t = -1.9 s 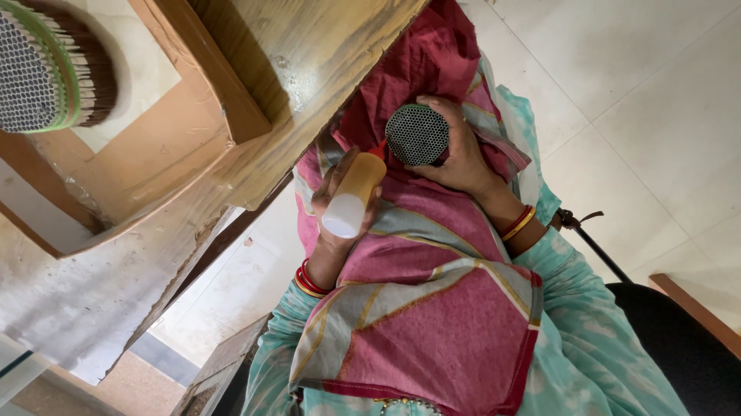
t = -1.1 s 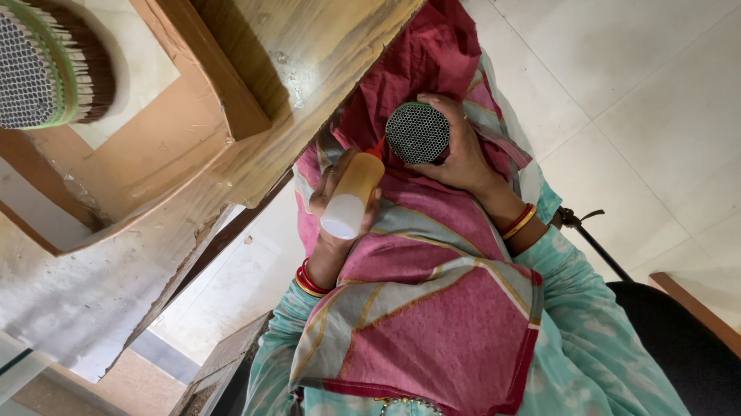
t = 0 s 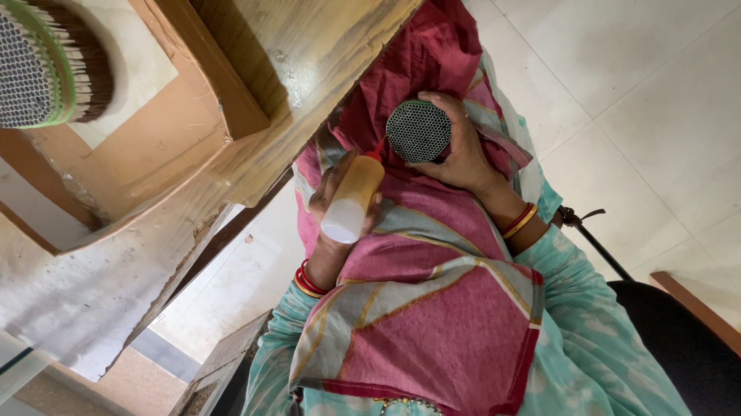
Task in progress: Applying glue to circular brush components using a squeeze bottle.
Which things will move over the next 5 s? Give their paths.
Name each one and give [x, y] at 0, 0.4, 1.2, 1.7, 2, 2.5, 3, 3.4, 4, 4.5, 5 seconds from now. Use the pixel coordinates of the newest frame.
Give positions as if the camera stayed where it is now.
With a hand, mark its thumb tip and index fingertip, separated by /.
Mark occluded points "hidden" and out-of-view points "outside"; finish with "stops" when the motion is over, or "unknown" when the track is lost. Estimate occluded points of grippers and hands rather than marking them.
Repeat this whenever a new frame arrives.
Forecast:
translucent glue squeeze bottle with red nozzle: [353, 198] [356, 197] [355, 200] [356, 201] [356, 200] [358, 201] [359, 204] [359, 205] [367, 180] stops
left hand: [380, 189]/[355, 157] [382, 188]/[356, 156] [382, 190]/[357, 158] [383, 191]/[360, 162] [383, 193]/[359, 160] [384, 194]/[360, 160] [384, 198]/[360, 162] [384, 200]/[361, 163] [394, 175]/[365, 138] stops

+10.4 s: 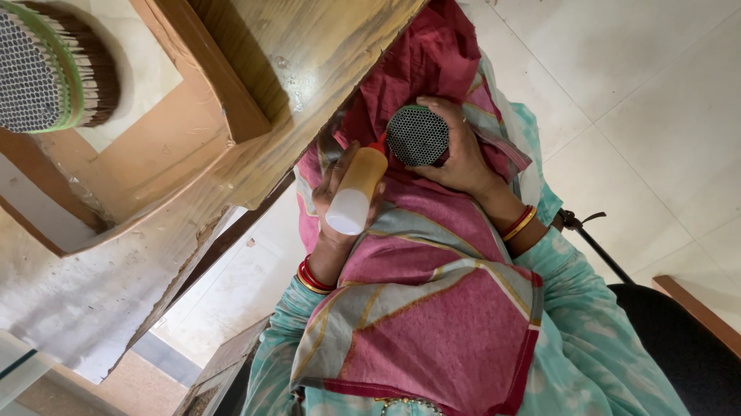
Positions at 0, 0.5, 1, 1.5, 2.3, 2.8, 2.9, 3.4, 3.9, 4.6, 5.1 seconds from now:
translucent glue squeeze bottle with red nozzle: [358, 188] [357, 190] [357, 192] [356, 195] [335, 192] [324, 228] [330, 233] [357, 241] [355, 243] [328, 174] [369, 223]
round brush bundle with green band: [417, 136] [417, 135] [416, 133] [417, 135] [427, 130] [447, 131] [440, 134] [424, 139] [447, 119] [599, 62] [548, 82]
left hand: [382, 180]/[360, 152] [381, 182]/[358, 152] [383, 183]/[358, 154] [381, 185]/[358, 156] [356, 196]/[342, 169] [345, 239]/[338, 172] [359, 241]/[339, 175] [392, 229]/[346, 186] [398, 242]/[362, 180] [326, 179]/[376, 147] [415, 229]/[392, 169]
right hand: [407, 165]/[429, 105] [407, 164]/[430, 103] [406, 165]/[429, 104] [406, 165]/[429, 104] [409, 166]/[452, 92] [409, 160]/[497, 99] [402, 164]/[491, 101] [397, 166]/[467, 125] [406, 148]/[503, 90] [495, 103]/[740, 66] [464, 113]/[667, 85]

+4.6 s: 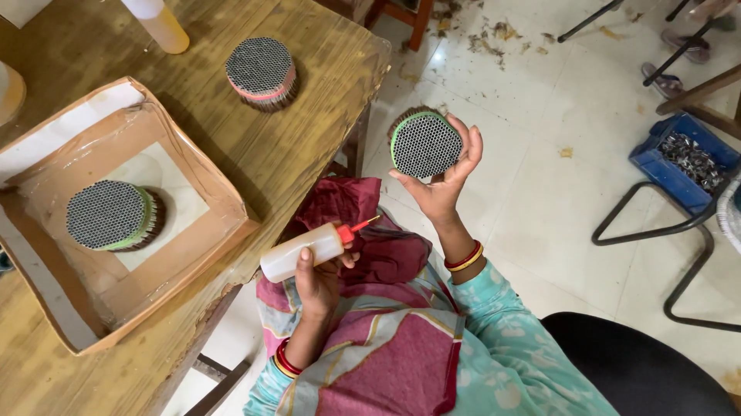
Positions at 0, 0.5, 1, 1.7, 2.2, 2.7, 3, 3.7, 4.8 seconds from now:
translucent glue squeeze bottle with red nozzle: [304, 252] [335, 242] [351, 235] [351, 234] [350, 235] [335, 238] [346, 243] [358, 240] [349, 248]
round brush bundle with green band: [425, 143] [409, 158] [400, 161] [395, 164] [392, 169] [410, 154] [402, 158] [394, 164] [394, 163]
left hand: [304, 252]/[335, 231] [363, 236]/[341, 204] [381, 224]/[346, 187] [379, 222]/[343, 188] [378, 222]/[345, 193] [362, 232]/[339, 196] [376, 233]/[351, 203] [387, 230]/[350, 190] [381, 242]/[352, 202]
right hand: [391, 177]/[474, 129] [379, 189]/[452, 141] [377, 190]/[439, 147] [374, 192]/[432, 149] [371, 196]/[424, 153] [379, 189]/[452, 131] [375, 191]/[441, 138] [370, 193]/[428, 148] [374, 195]/[439, 138]

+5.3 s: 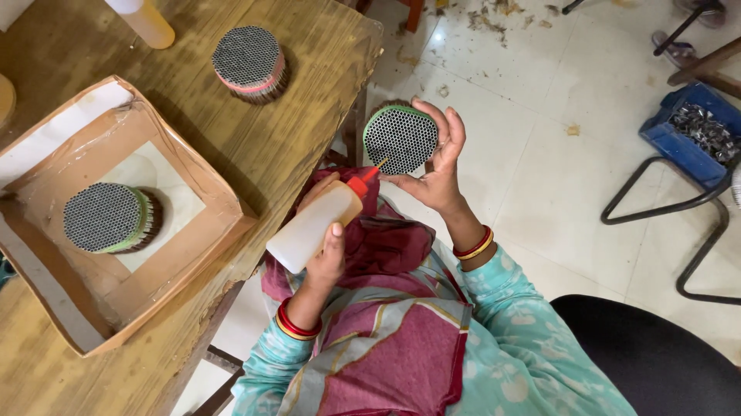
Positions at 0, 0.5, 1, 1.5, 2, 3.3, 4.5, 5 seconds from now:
translucent glue squeeze bottle with red nozzle: [316, 225] [340, 232] [346, 236] [342, 240] [342, 241] stops
round brush bundle with green band: [401, 139] [379, 158] [364, 170] stops
left hand: [338, 225]/[326, 183] [371, 226]/[346, 184] [377, 228]/[338, 185] [373, 228]/[334, 189] [372, 228]/[334, 191] [369, 228]/[331, 192] stops
right hand: [379, 178]/[451, 110] [367, 194]/[421, 130] [359, 207]/[395, 143] [357, 206]/[385, 149] [356, 207]/[386, 148] [354, 207]/[387, 144] [354, 205]/[391, 141] [353, 206]/[392, 140]

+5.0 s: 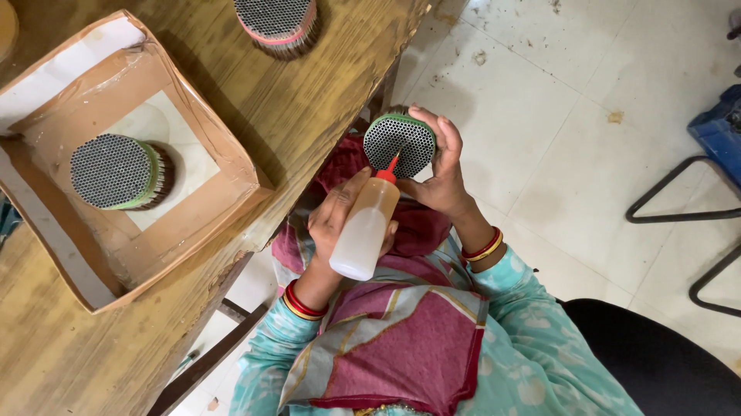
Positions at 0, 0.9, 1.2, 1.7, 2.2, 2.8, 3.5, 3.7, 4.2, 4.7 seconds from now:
translucent glue squeeze bottle with red nozzle: [366, 225] [311, 203] [306, 192] [320, 251] [332, 252] [350, 249] stops
round brush bundle with green band: [399, 144] [428, 126] [435, 125] [389, 181] [371, 205] stops
left hand: [397, 215]/[365, 174] [326, 206]/[333, 166] [310, 191]/[343, 162] [343, 249]/[332, 206] [353, 249]/[333, 223] [369, 245]/[347, 217] stops
right hand: [384, 182]/[443, 118] [403, 169]/[472, 86] [408, 168]/[468, 100] [376, 211]/[409, 157] [369, 231]/[378, 184] stops

